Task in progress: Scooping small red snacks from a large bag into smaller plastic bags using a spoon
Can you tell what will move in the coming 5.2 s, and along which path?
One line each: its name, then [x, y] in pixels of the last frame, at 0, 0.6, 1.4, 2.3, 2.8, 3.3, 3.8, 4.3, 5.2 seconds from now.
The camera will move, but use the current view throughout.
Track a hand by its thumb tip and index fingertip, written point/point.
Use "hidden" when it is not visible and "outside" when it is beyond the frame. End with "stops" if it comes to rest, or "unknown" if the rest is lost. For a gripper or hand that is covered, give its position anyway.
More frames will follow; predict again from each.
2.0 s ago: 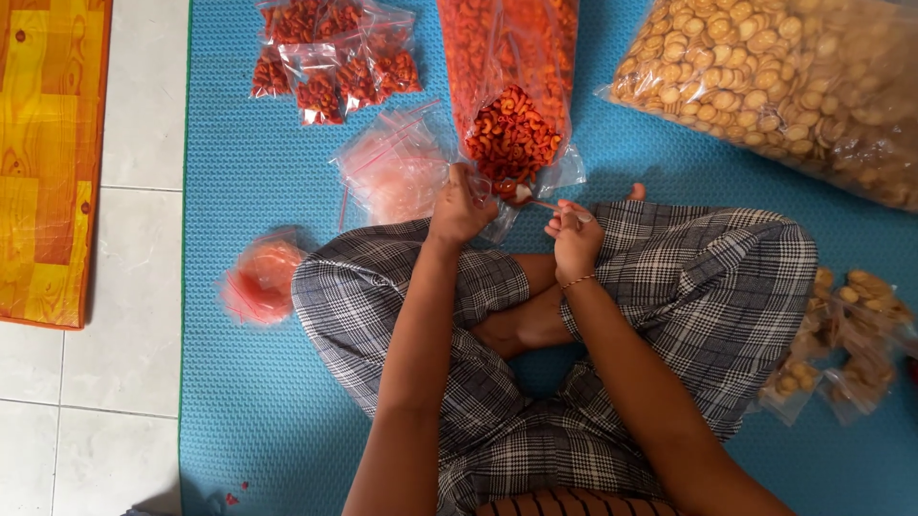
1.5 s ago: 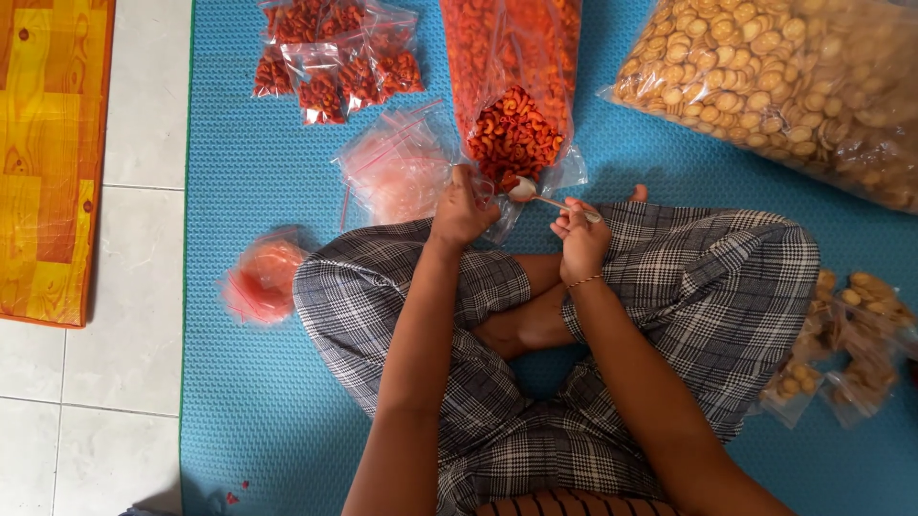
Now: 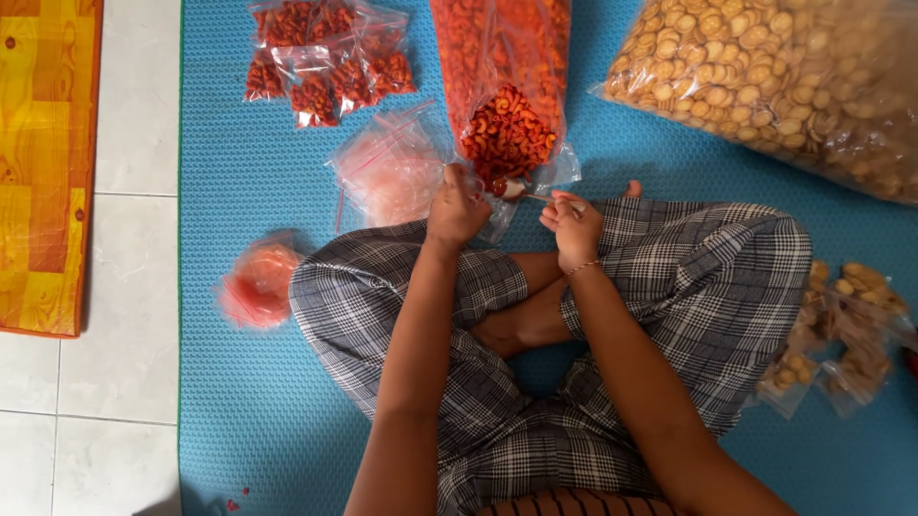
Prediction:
small clear zip bag: [473, 191] [482, 198] [475, 191] [480, 194] [477, 190] [455, 181] [456, 183] [483, 193] [456, 185]
left hand: [482, 199]/[465, 175] [497, 212]/[479, 183] [482, 203]/[463, 177] [497, 211]/[472, 181] [498, 198]/[477, 173] [479, 183]/[451, 163] [481, 185]/[453, 165] [506, 210]/[485, 175] [466, 167]/[446, 152]
right hand: [561, 198]/[555, 193] [575, 190]/[566, 187] [561, 195]/[555, 191] [579, 186]/[571, 182] [560, 204]/[550, 199] [552, 197]/[547, 193] [546, 200]/[540, 197] [565, 191]/[557, 188] [555, 203]/[551, 195]

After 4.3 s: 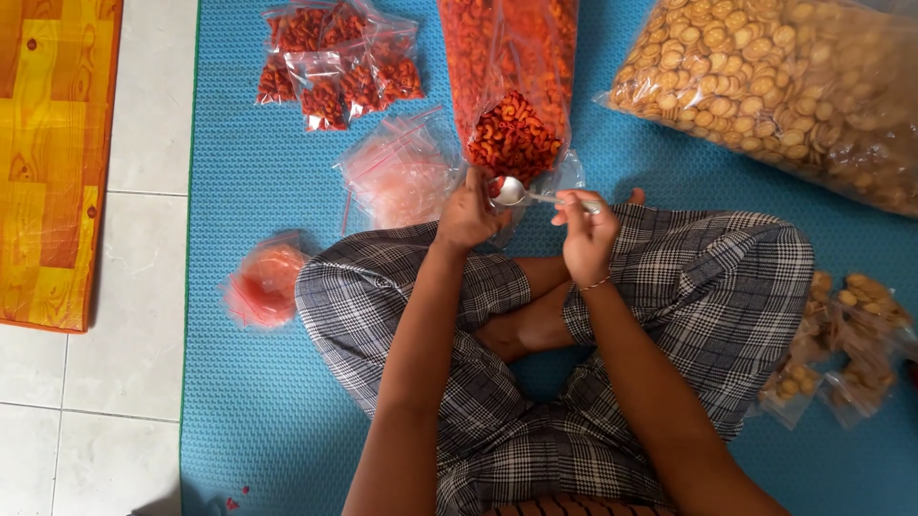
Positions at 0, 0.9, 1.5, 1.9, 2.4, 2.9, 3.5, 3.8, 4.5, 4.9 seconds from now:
metal spoon: [542, 198] [549, 200] [522, 203] [547, 188] [509, 202] [531, 205] [533, 201] [533, 199] [530, 199] [522, 201]
small clear zip bag: [489, 196] [463, 188] [460, 186] [467, 183] [481, 191] [459, 183] stops
left hand: [512, 213]/[492, 179] [473, 171]/[453, 156] [484, 178]/[456, 159] [492, 188]/[466, 167] [507, 198]/[484, 173] [481, 180]/[455, 163] [483, 183]/[458, 165] stops
right hand: [571, 195]/[563, 192] [560, 208]/[556, 200] [540, 204]/[535, 200] [576, 189]/[569, 186] [528, 212]/[518, 204] [555, 203]/[545, 200] [556, 204]/[549, 199] [556, 200]/[548, 196] [555, 200]/[547, 196] [543, 200]/[536, 197]

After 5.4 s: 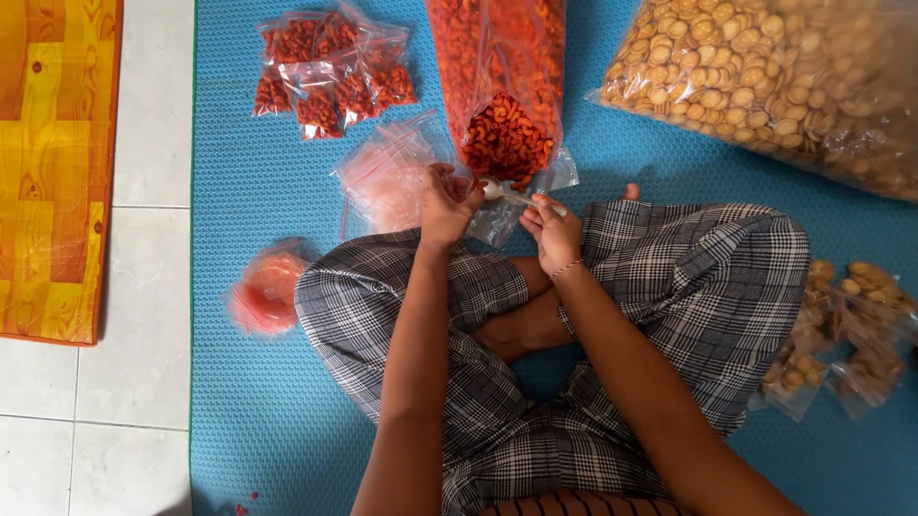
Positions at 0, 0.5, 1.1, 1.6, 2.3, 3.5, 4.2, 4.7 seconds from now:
metal spoon: [521, 199] [531, 195] [557, 196] [559, 196] [552, 200] [545, 202] [515, 211] [550, 200]
small clear zip bag: [458, 188] [474, 197] [470, 193] [469, 193] [472, 194] [473, 195] [483, 200] [473, 197]
left hand: [482, 188]/[456, 172] [490, 208]/[468, 183] [489, 199]/[463, 179] [487, 204]/[467, 180] [489, 205]/[468, 179] [487, 210]/[467, 183] [493, 211]/[478, 185] [488, 208]/[468, 183]
right hand: [544, 198]/[536, 196] [560, 194]/[552, 190] [573, 194]/[571, 193] [580, 196]/[573, 197] [579, 199]/[570, 196] [572, 202]/[563, 198] [534, 209]/[525, 206] [572, 201]/[565, 199]

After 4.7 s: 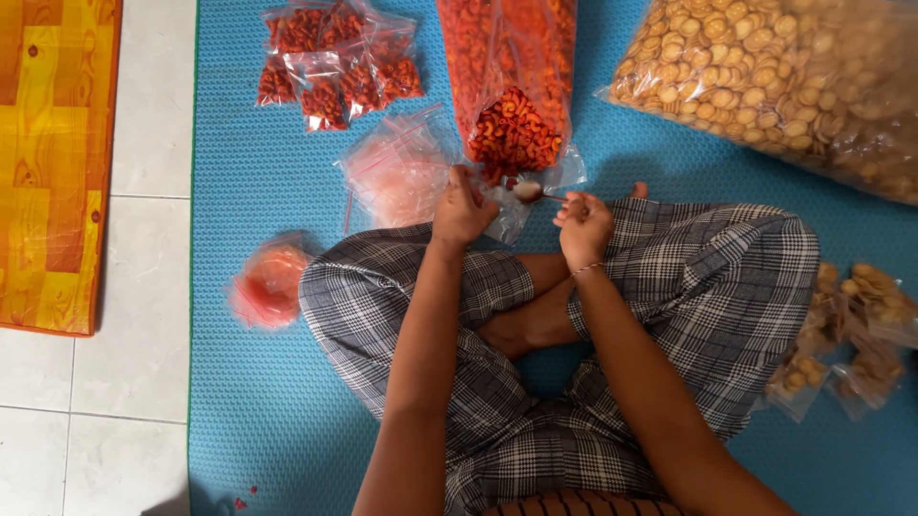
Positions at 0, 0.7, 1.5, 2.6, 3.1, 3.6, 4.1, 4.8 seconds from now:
metal spoon: [554, 198] [534, 196] [554, 187] [547, 207] stops
small clear zip bag: [478, 192] [479, 192] [479, 187] [540, 129] [517, 136] [541, 143] [530, 162] [528, 164]
left hand: [492, 204]/[473, 178] [489, 205]/[472, 177] [498, 196]/[479, 170] [534, 162]/[521, 141] [526, 150]/[523, 134] [541, 174]/[537, 133] [521, 130]/[524, 124] [529, 139]/[527, 133]
right hand: [576, 199]/[568, 197] [562, 195]/[553, 192] [583, 191]/[573, 188] [538, 140]/[543, 117] [531, 150]/[536, 121] [553, 116]/[554, 107] [547, 131]/[544, 121] [537, 146]/[537, 141]

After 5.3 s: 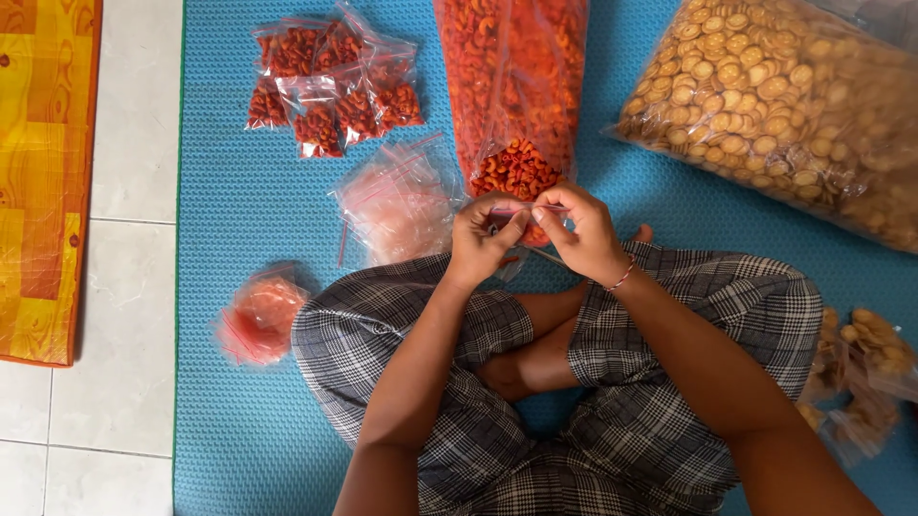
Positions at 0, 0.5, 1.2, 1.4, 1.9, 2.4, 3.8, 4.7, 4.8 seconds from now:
small clear zip bag: [528, 225] [524, 216] [329, 105] [325, 106] [331, 124] stops
small clear zip bag: hidden hidden hidden hidden hidden [366, 183] [529, 238] stops
left hand: [528, 212]/[526, 207] [526, 242]/[513, 216] [340, 125]/[323, 118] [336, 132]/[299, 122] [406, 190]/[400, 173] [389, 207]/[367, 189] [549, 241]/[530, 248] [561, 269]/[526, 199] [559, 260]/[516, 191]
right hand: [534, 207]/[534, 207] [554, 187]/[555, 179] [541, 194]/[540, 178] [536, 190]/[534, 175] [538, 195]/[536, 180] [540, 203]/[541, 187] [539, 231]/[536, 220] [527, 245]/[531, 228] [528, 238]/[529, 223]

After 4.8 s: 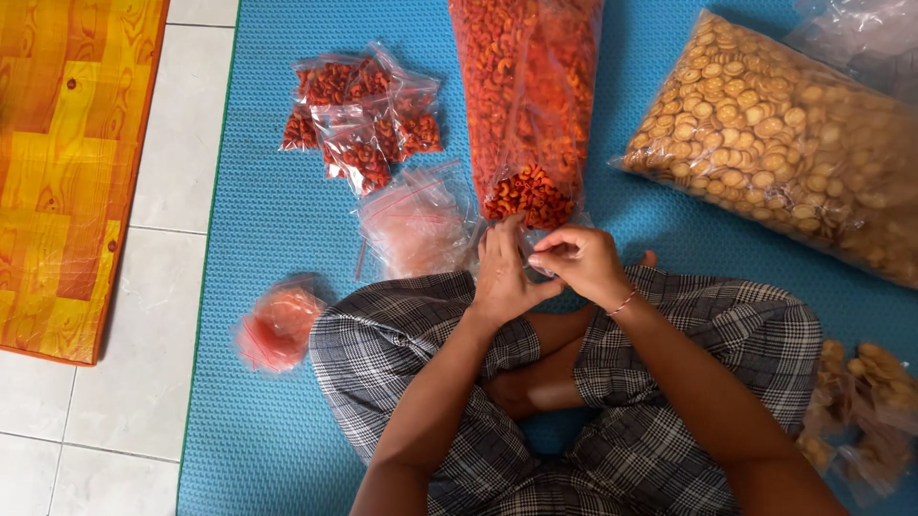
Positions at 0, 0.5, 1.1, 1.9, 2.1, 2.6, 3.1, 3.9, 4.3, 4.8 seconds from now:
metal spoon: hidden hidden [528, 269] [550, 259] [554, 266] [542, 256] [534, 262] [562, 256] [537, 261] [578, 274]
small clear zip bag: [531, 258] [532, 258] [485, 243] [480, 241] [478, 239] [474, 237] [471, 237] [510, 254] [511, 255] [489, 252]
left hand: [563, 283]/[524, 217] [554, 280]/[541, 240] [515, 245]/[486, 226] [514, 244]/[483, 228] [509, 242]/[477, 224] [505, 235]/[469, 220] [502, 236]/[467, 218] [525, 257]/[498, 237] [526, 262]/[502, 238] [498, 255]/[481, 238]
right hand: [534, 261]/[535, 248] [522, 274]/[538, 251] [542, 277]/[550, 272] [564, 277]/[556, 268] [569, 275]/[561, 278] [552, 264]/[544, 265] [542, 269]/[534, 269] [584, 263]/[574, 254] [549, 276]/[548, 275] [584, 282]/[583, 282]

